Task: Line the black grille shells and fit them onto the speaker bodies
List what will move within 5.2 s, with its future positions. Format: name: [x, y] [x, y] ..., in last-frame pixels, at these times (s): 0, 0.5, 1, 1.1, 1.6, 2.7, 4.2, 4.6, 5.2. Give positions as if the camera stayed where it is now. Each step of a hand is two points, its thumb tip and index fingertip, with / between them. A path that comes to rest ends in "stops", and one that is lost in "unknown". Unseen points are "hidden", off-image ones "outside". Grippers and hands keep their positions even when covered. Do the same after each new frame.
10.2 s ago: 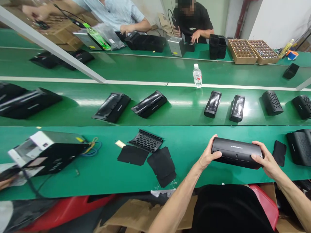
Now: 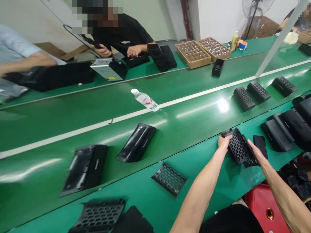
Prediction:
black perforated grille shell: [169, 178] [169, 178] [169, 178] [171, 185] [190, 171] [190, 171] [190, 171] [199, 165] [190, 174]
black fabric liner sheet: hidden hidden hidden hidden hidden [160, 223] [177, 216] [181, 206] [191, 193]

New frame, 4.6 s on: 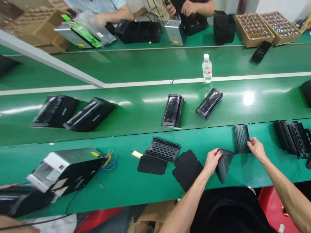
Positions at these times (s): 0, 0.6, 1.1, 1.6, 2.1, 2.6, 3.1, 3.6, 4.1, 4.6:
black perforated grille shell: [242, 138] [237, 142] [234, 146] [232, 150] [232, 161] stops
black fabric liner sheet: [224, 164] [230, 158] [234, 149] [232, 152] [232, 161] stops
left hand: [224, 150]/[224, 155] [234, 147]/[233, 152] [224, 150]/[223, 146] [220, 145]/[219, 145] [218, 158]/[218, 150] [217, 160]/[217, 151] stops
right hand: [245, 142]/[248, 142] [238, 149]/[237, 149] [241, 140]/[242, 136] [243, 143]/[246, 145] [247, 153]/[250, 156] stops

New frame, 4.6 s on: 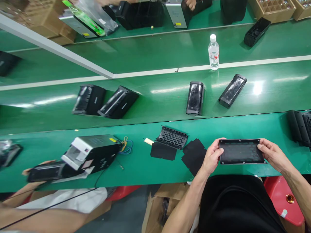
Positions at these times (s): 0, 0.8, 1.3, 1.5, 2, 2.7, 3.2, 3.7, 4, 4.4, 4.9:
black speaker body: [232, 91] [232, 91] [232, 91] [232, 91] [233, 88] [249, 155] [231, 172] [221, 158] [241, 162] [242, 208] [246, 161]
black perforated grille shell: [242, 151] [239, 155] [232, 150] [228, 146] [210, 145] [226, 137] [231, 145] hidden hidden hidden [248, 147]
black fabric liner sheet: [242, 152] [239, 156] [232, 151] [228, 147] [210, 146] [226, 138] hidden hidden hidden hidden hidden
left hand: [224, 150]/[226, 140] [219, 133]/[228, 147] [227, 137]/[235, 141] [221, 136]/[232, 140] [201, 135]/[219, 138] [213, 135]/[234, 130] [229, 150]/[241, 127] [231, 144]/[225, 117] [217, 148]/[210, 108] [209, 152]/[219, 110] [203, 162]/[212, 117]
right hand: [257, 145]/[258, 146] [253, 136]/[248, 138] [248, 110]/[250, 112] [245, 92]/[249, 93] [236, 84]/[235, 86] [257, 141]/[265, 112] [244, 142]/[257, 108] [246, 156]/[270, 122] [259, 163]/[270, 137] [274, 184]/[290, 142] [265, 155]/[260, 127]

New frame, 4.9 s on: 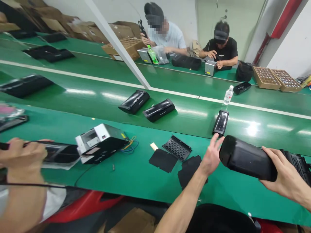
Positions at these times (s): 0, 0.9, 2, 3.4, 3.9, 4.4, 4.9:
black speaker body: [248, 159] [241, 166] hidden hidden hidden [267, 123] [267, 123]
black perforated grille shell: [248, 162] [239, 178] hidden hidden hidden [269, 123] [269, 123]
black fabric liner sheet: hidden [196, 168] [196, 168] hidden hidden hidden [238, 166]
black perforated grille shell: [177, 148] [177, 148] [177, 148] [177, 148] [177, 149] [234, 165] [234, 159]
left hand: [219, 155]/[224, 132] [227, 166]/[224, 150] [188, 180]/[186, 179] [177, 163]/[176, 166] [173, 158]/[174, 159] [230, 165]/[233, 160] [229, 169]/[230, 170]
right hand: [260, 171]/[257, 146] [255, 178]/[257, 161] [214, 168]/[217, 171] unknown

